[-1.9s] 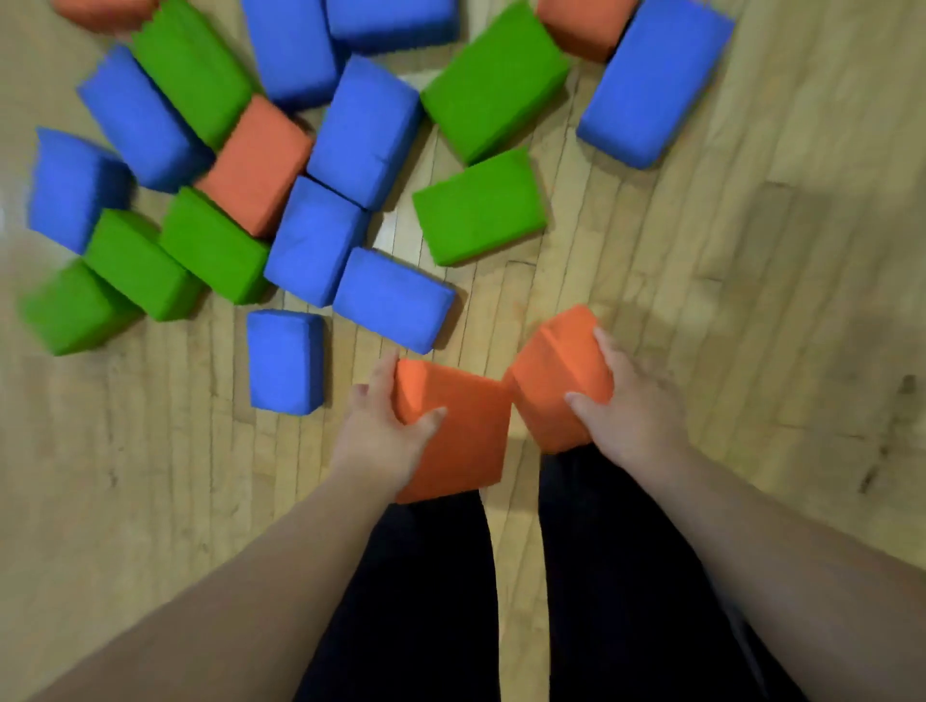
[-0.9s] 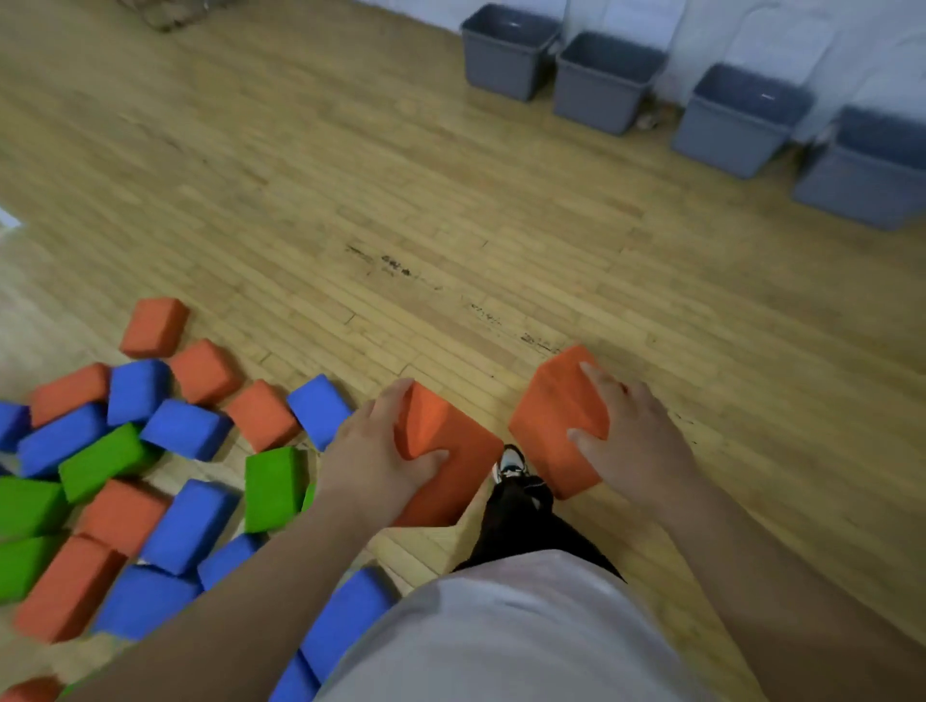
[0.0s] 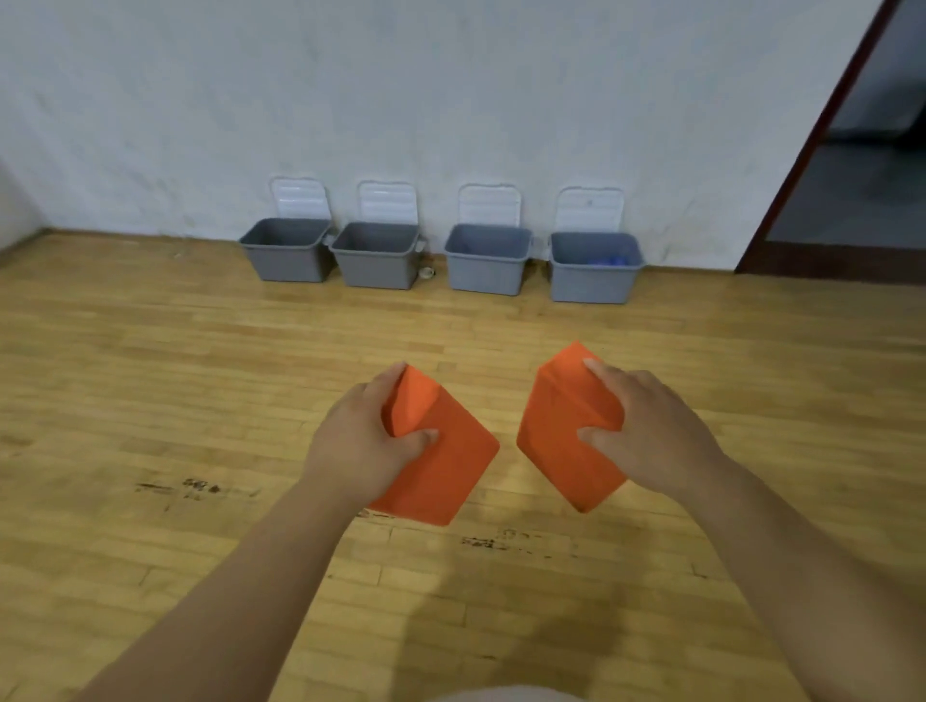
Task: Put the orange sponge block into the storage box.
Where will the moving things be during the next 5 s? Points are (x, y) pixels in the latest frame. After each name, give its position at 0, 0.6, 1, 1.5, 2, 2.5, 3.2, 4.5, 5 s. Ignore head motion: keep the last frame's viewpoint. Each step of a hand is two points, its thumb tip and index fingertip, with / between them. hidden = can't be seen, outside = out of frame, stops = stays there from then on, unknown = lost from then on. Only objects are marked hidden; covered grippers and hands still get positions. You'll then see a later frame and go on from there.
orange sponge block: (437, 449) (457, 317) (475, 247) (533, 201) (553, 176) (573, 154) (568, 197) (575, 258) (575, 241)
orange sponge block: (572, 427) (548, 315) (559, 257) (597, 210) (602, 183) (611, 164) (588, 217) hidden hidden
left hand: (436, 428)/(397, 354) (459, 304)/(442, 263) (479, 239)/(476, 207) (539, 198)/(533, 174) (556, 173)/(553, 157) (575, 151)/(574, 140) (568, 195)/(564, 192) (571, 257)/(572, 250) (570, 183)/(566, 190)
right hand: (578, 424)/(594, 352) (553, 311)/(571, 271) (562, 257)/(583, 227) (600, 207)/(613, 188) (604, 182)/(615, 169) (615, 162)/(626, 154) (591, 214)/(592, 210) (583, 263)/(591, 264) (595, 189)/(602, 198)

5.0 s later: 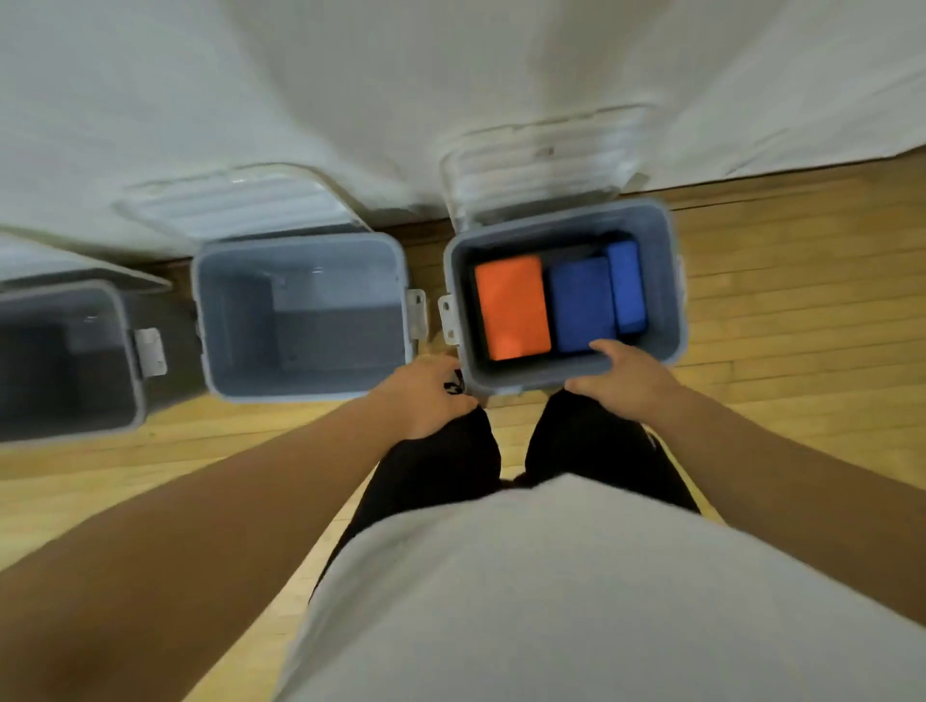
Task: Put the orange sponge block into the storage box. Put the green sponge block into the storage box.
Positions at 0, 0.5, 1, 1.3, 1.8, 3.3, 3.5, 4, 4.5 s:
left hand: (471, 401)/(460, 374) (491, 484)/(461, 466) outside outside outside outside outside outside outside
right hand: (565, 384)/(591, 342) (667, 397)/(680, 336) (533, 662)/(500, 574) outside outside outside outside outside outside

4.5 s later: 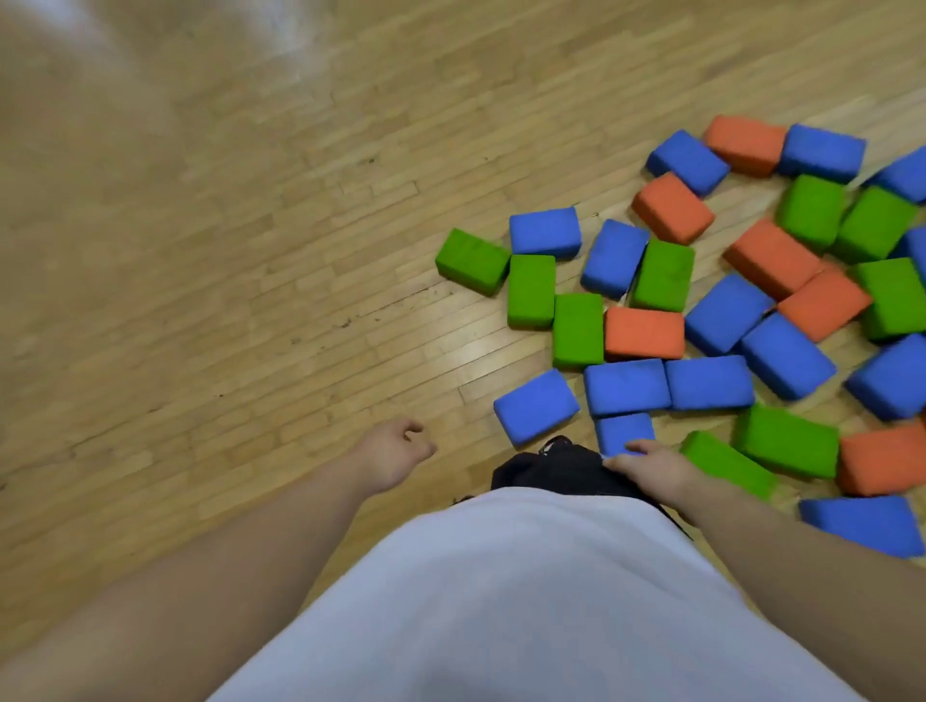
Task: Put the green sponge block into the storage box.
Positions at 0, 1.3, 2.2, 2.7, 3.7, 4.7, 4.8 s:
green sponge block: (473, 261) (470, 269) (513, 302) outside hidden hidden hidden
green sponge block: (531, 291) (517, 292) (531, 376) outside hidden hidden hidden
left hand: (437, 443)/(424, 432) (466, 262)/(482, 244) (513, 295)/(540, 278) outside unknown
right hand: (603, 461)/(625, 448) (514, 291)/(546, 284) (536, 365)/(567, 378) outside unknown

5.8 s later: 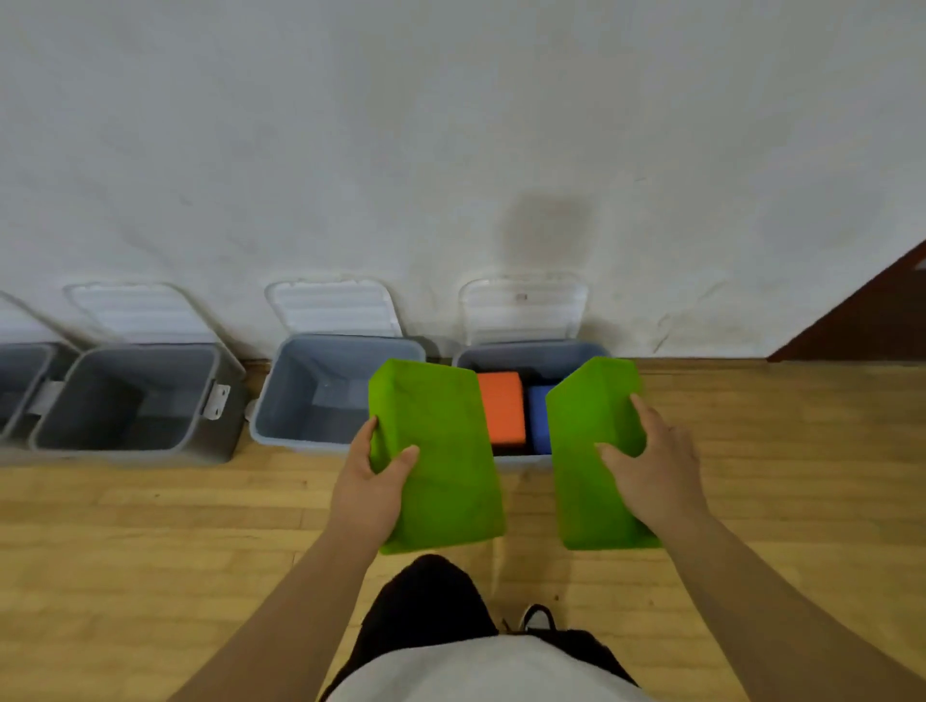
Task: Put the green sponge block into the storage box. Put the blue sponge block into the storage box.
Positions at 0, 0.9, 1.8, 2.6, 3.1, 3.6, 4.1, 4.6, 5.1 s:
green sponge block: (437, 456) (553, 377) (553, 396) (553, 396) (553, 396) hidden hidden hidden hidden
green sponge block: (602, 454) (610, 413) (601, 412) (596, 413) (596, 413) hidden hidden hidden hidden
left hand: (409, 441)/(376, 415) (539, 381)/(522, 364) (539, 395)/(520, 381) (487, 338)/(468, 343) (545, 605)/(533, 623) outside outside outside unknown
right hand: (599, 443)/(637, 395) (594, 368)/(610, 344) (577, 388)/(594, 372) (602, 336)/(612, 333) (572, 454)/(568, 444) outside/(435, 666) outside outside unknown

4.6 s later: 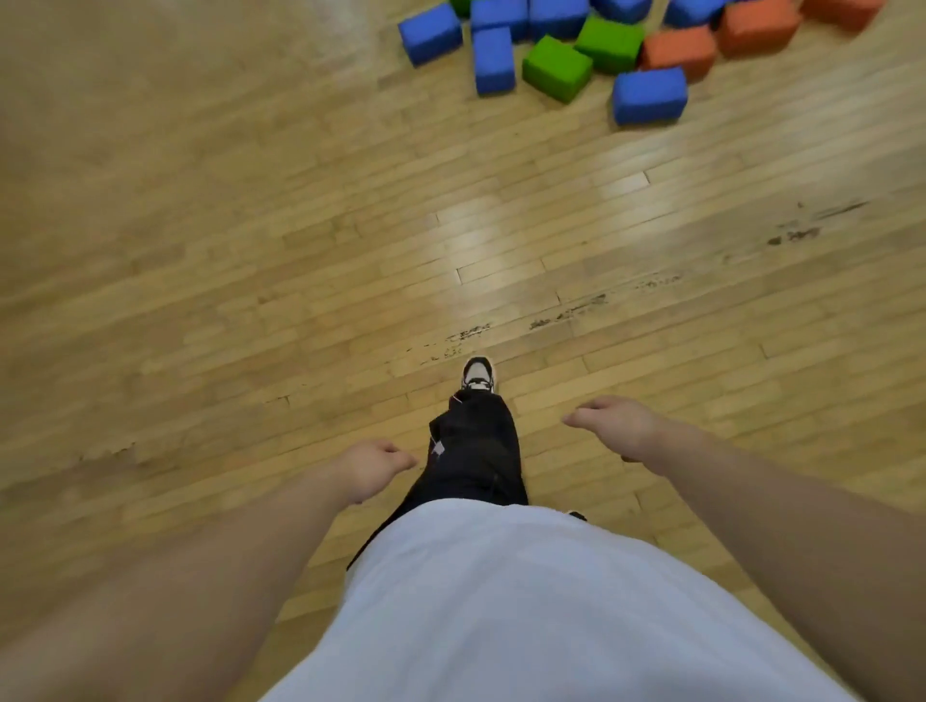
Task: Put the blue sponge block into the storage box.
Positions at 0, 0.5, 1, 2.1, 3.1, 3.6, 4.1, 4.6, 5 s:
blue sponge block: (430, 33) (430, 33) (430, 33) (430, 33) (435, 35) (435, 25) outside outside outside
blue sponge block: (493, 61) (493, 61) (493, 61) (493, 61) (488, 61) (473, 45) outside outside outside
left hand: (417, 455)/(405, 462) (425, 219)/(416, 235) (418, 46)/(410, 70) outside (445, 28)/(436, 8) (438, 13)/(442, 2) outside outside outside
right hand: (565, 416)/(575, 411) (577, 202)/(591, 220) (526, 5)/(539, 28) outside (481, 43)/(510, 34) (469, 25)/(485, 18) outside outside outside

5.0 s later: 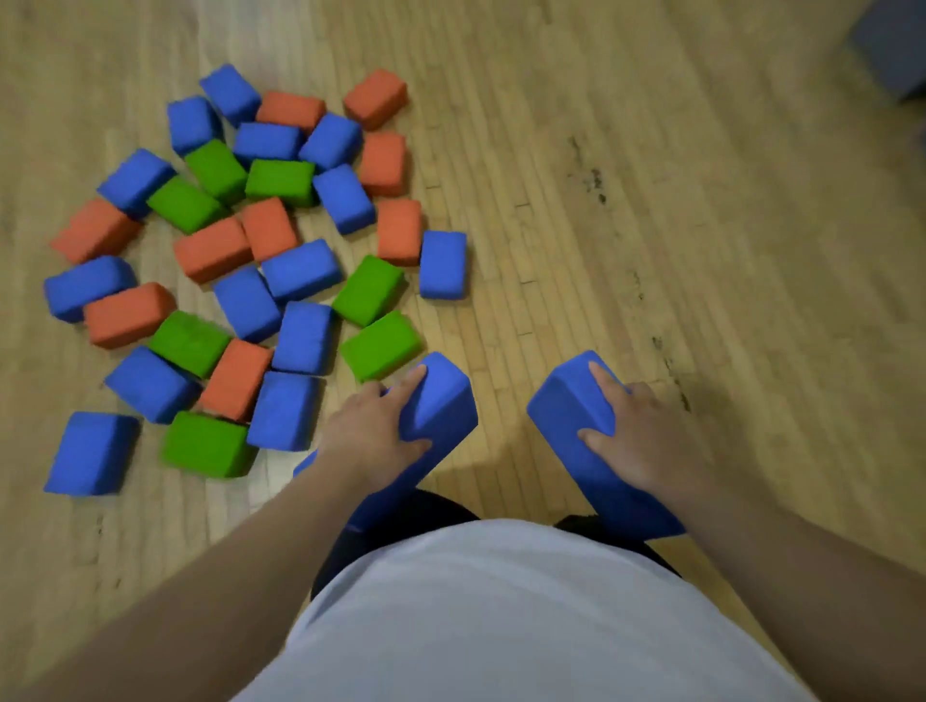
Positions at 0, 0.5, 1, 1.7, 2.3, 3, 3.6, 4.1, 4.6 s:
blue sponge block: (408, 431) outside outside outside outside outside outside outside outside
blue sponge block: (598, 441) outside outside outside outside outside outside outside outside
left hand: (432, 435)/(418, 358) outside outside outside outside outside outside outside outside
right hand: (583, 424)/(601, 357) outside outside outside outside outside outside outside outside

